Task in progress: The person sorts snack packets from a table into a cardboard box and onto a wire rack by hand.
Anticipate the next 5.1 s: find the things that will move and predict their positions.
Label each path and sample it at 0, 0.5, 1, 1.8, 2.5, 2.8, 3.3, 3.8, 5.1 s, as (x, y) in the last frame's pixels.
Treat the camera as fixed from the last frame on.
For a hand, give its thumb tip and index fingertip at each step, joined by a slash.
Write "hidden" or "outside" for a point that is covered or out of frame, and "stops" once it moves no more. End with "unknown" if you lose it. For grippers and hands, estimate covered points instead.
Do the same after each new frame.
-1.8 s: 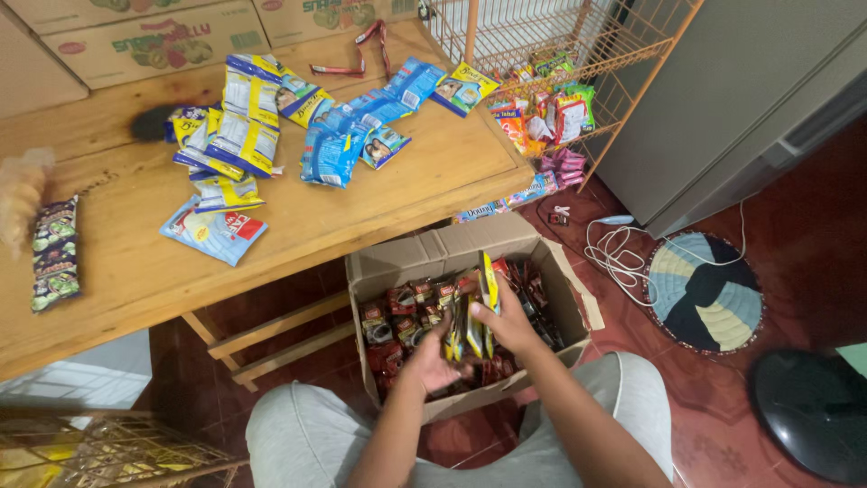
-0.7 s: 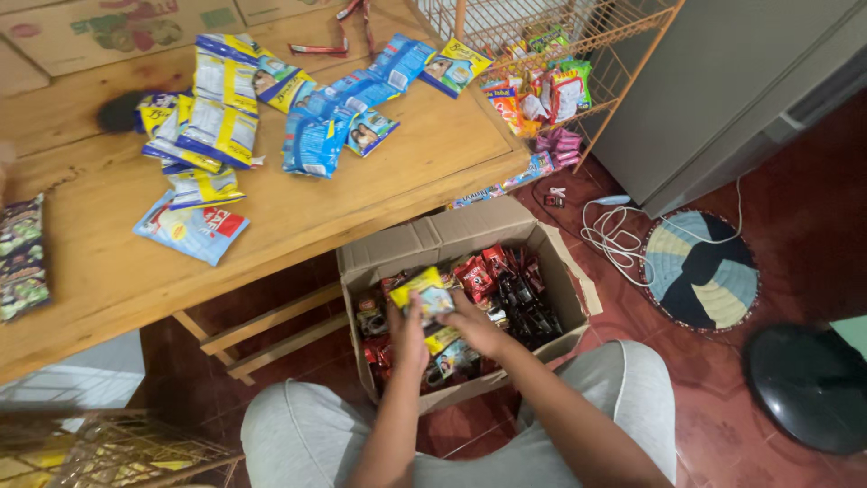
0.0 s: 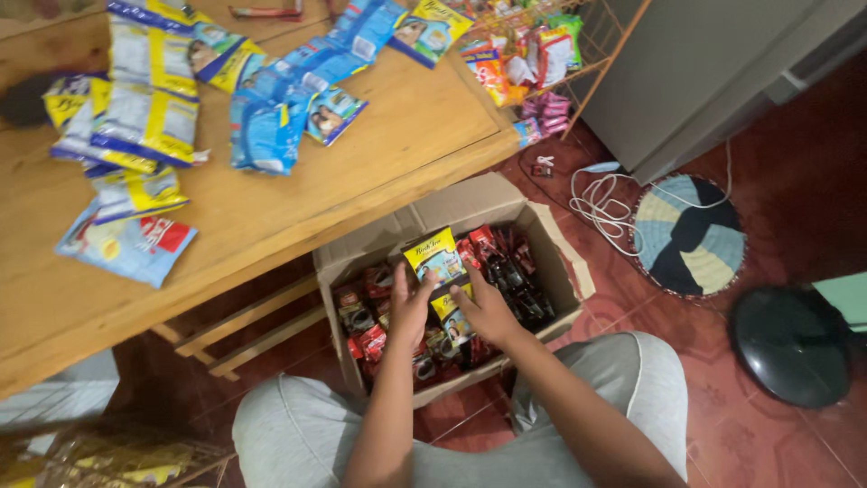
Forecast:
folded bunch of yellow Birch Tree sachets: (439, 268) (501, 262) (511, 264) (523, 257) (512, 297) stops
black and green sachet strip: outside outside outside outside outside outside (5, 238) (119, 279) (486, 280)
light blue and red coffee packet: (126, 245) (126, 245) (126, 245) (126, 245) (126, 245) (95, 234) (94, 253) stops
left hand: (431, 274)/(419, 258) (501, 270)/(486, 254) (502, 284)/(489, 274) (516, 273)/(504, 253) (21, 293)/outside outside (23, 282)/outside (92, 305)/(68, 283) (447, 350)/(446, 347)
right hand: (454, 292)/(465, 265) (514, 283)/(535, 255) (517, 324)/(516, 300) (502, 306)/(510, 291) (224, 321)/(223, 290) (115, 270)/(130, 229) (144, 268)/(126, 236) (178, 283)/(171, 237) (496, 267)/(499, 243)

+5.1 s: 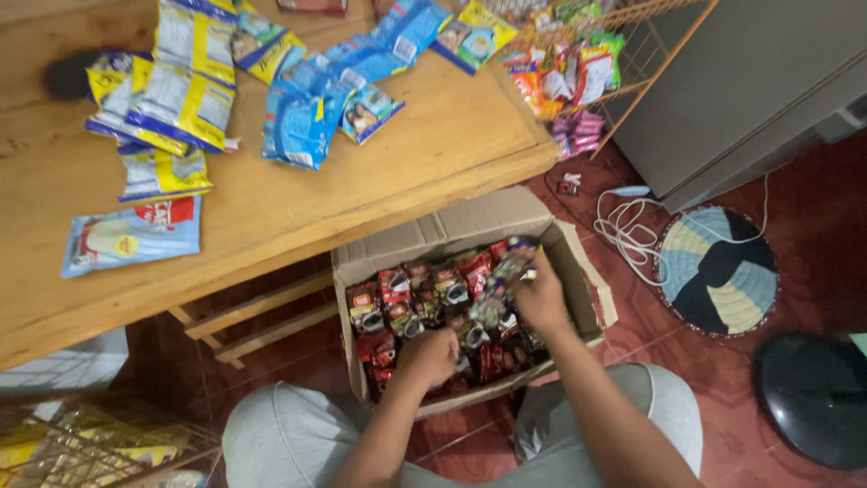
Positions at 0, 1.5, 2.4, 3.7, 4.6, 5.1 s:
black and green sachet strip: (499, 287) (391, 275) hidden hidden hidden hidden
light blue and red coffee packet: (133, 235) (133, 235) (133, 235) (459, 262) (478, 263) (460, 252)
left hand: (454, 353)/(453, 350) (438, 333)/(411, 296) (373, 300)/(372, 298) (437, 305)/(431, 292) (487, 276)/(480, 249) (492, 286)/(471, 261)
right hand: (509, 275)/(514, 251) (377, 295)/(380, 269) (336, 278)/(342, 259) (462, 256)/(466, 247) (488, 251)/(490, 242) (479, 270)/(467, 246)

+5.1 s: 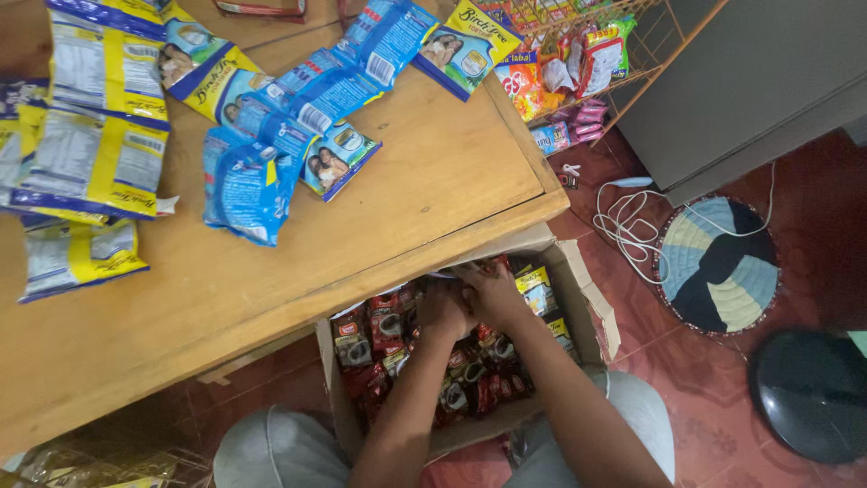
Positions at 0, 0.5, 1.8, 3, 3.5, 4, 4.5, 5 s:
dark blue sachet strip: (20, 98) (20, 98) (20, 98) (20, 98) (101, 72) (0, 81) (113, 275) (433, 328)
left hand: (481, 310)/(459, 281) (444, 316)/(436, 293) (435, 327)/(442, 305) (103, 259)/(112, 253) (101, 77)/(68, 20) (23, 90)/outside (152, 297)/(62, 217) (429, 414)/(417, 328)
right hand: (467, 294)/(455, 268) (458, 303)/(454, 287) (440, 336)/(446, 292) (121, 259)/(137, 214) (123, 260)/(159, 190) (112, 273)/(144, 206) (180, 289)/(173, 204) (473, 281)/(456, 260)

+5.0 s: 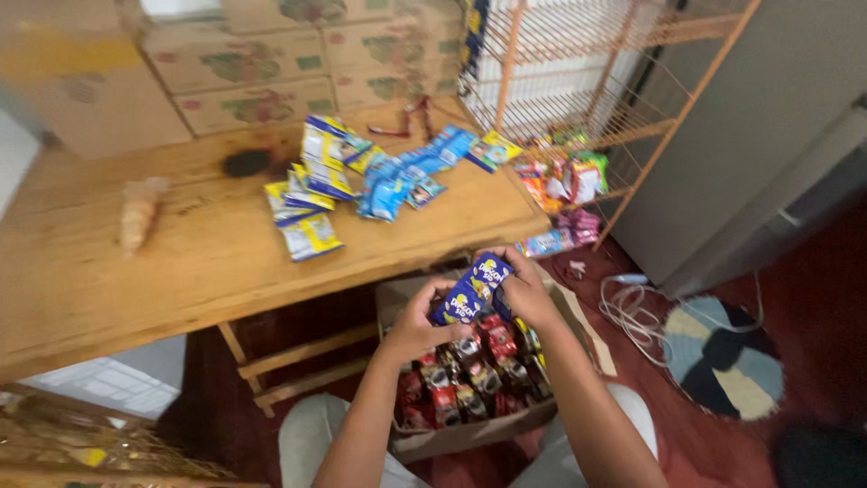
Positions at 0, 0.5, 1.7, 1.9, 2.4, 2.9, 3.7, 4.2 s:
dark blue sachet strip: (471, 290) (494, 315) (468, 318) (469, 317) (467, 315) (466, 321) (463, 324) (500, 307)
left hand: (471, 333)/(461, 290) (484, 326)/(486, 326) (452, 304)/(460, 299) (444, 302)/(461, 301) (447, 303)/(467, 302) (450, 312)/(463, 316) (464, 334)/(460, 330) (470, 340)/(468, 332)
right hand: (496, 272)/(485, 258) (515, 308)/(507, 293) (490, 342)/(482, 315) (502, 334)/(494, 317) (491, 331)/(496, 333) (489, 336)/(490, 322) (469, 346)/(473, 334) (509, 314)/(505, 304)

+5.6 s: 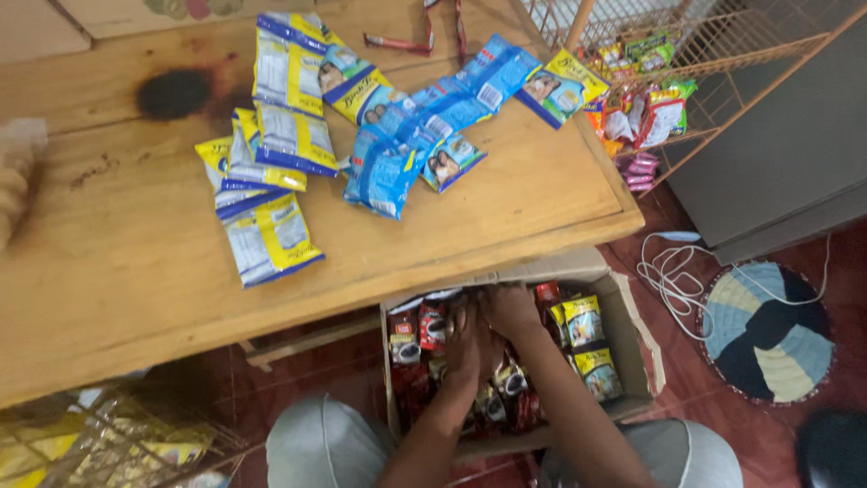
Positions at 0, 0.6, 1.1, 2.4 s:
long strip of yellow Birch Tree sachets: (278, 149) (278, 149) (272, 138) (347, 279)
left hand: (500, 332)/(478, 297) (443, 338)/(450, 332) (282, 183)/(206, 173) (335, 325)/(361, 304)
right hand: (481, 299)/(485, 289) (468, 334)/(458, 310) (278, 204)/(287, 166) (435, 312)/(370, 312)

